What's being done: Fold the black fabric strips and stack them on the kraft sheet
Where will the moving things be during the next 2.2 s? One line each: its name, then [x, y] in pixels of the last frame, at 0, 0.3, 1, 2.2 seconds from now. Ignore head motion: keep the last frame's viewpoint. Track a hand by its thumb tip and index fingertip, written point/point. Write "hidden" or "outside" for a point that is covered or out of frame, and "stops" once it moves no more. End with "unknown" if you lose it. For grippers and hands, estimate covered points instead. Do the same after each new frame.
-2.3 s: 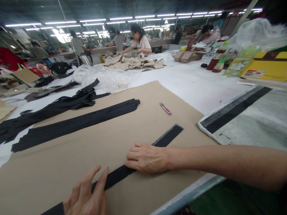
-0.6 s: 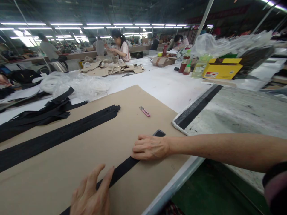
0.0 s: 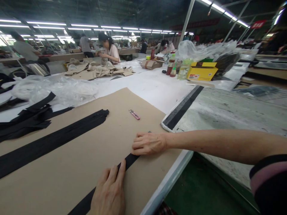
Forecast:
black fabric strip: [127, 162] [124, 165] [135, 156] [148, 143]
left hand: [113, 180]/[124, 160] [114, 177]/[129, 156] [121, 171]/[132, 159] [136, 155]/[144, 142]
right hand: [138, 154]/[137, 153] [140, 153]/[138, 152] [149, 144]/[145, 144] [153, 139]/[151, 139]

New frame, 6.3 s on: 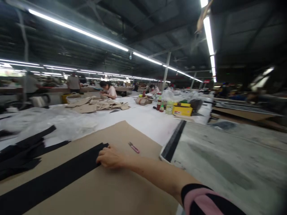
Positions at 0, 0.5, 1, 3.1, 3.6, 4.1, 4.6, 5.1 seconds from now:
black fabric strip: hidden [181, 137] [183, 138] hidden outside outside hidden hidden
right hand: [103, 160]/[99, 162] [170, 156]/[165, 154] [173, 157]/[168, 154] unknown

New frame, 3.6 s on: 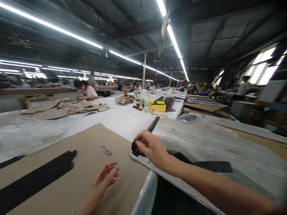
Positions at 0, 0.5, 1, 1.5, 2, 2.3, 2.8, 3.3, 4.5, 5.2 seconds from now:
black fabric strip: [193, 165] outside hidden hidden hidden hidden hidden hidden hidden hidden
left hand: [113, 168]/[115, 165] outside unknown
right hand: [139, 142]/[136, 141] outside unknown

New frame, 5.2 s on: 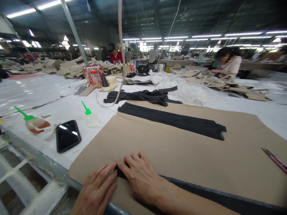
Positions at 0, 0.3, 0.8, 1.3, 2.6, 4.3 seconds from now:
black fabric strip: [195, 190] [207, 196] [210, 196] [208, 195] [204, 196] outside
left hand: [112, 185]/[118, 172] [112, 182]/[120, 171] [115, 178]/[127, 166] [111, 178]/[132, 170] [114, 175]/[131, 168] [216, 211]/[238, 206]
right hand: [130, 176]/[118, 163] [137, 173]/[131, 173] [139, 177]/[137, 176] [151, 182]/[147, 180] [200, 200]/[196, 201] outside

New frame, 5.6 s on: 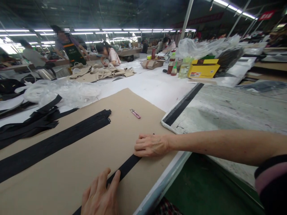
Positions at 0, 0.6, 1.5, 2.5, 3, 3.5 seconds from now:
black fabric strip: [127, 167] [139, 154] [142, 151] [95, 195] [97, 192] [52, 193]
left hand: [105, 188]/[118, 169] [129, 167]/[137, 152] [134, 164]/[142, 148] outside outside outside
right hand: [140, 155]/[140, 154] [149, 147]/[147, 147] [161, 138]/[156, 136] [156, 147]/[142, 146] unknown

